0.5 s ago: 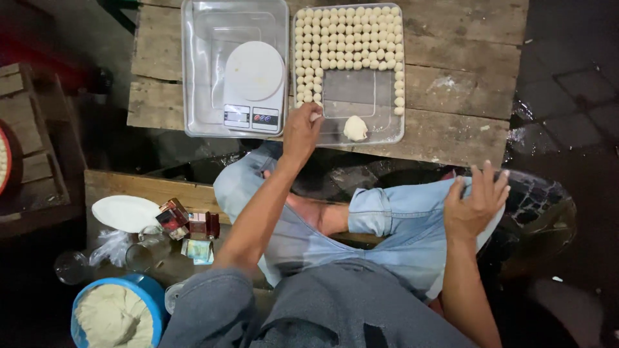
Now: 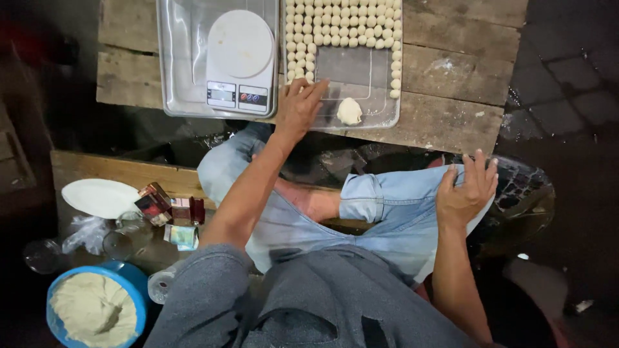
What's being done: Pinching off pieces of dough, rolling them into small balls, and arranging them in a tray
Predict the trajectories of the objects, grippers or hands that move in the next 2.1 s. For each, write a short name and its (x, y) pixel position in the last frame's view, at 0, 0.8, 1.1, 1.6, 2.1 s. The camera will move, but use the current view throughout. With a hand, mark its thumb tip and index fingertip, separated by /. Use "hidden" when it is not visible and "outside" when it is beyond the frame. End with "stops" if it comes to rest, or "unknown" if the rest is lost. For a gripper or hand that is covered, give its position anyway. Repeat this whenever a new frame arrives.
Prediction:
large lump of dough: (349, 112) (342, 106) (340, 103) (340, 116) (353, 96)
left hand: (320, 103)/(326, 81) (324, 140)/(316, 131) (327, 139)/(314, 135) (328, 136)/(316, 135) (317, 146)/(322, 134)
right hand: (451, 168)/(462, 157) (323, 113)/(322, 89) (332, 83)/(336, 63) (331, 126)/(332, 100) (352, 121)/(355, 88)

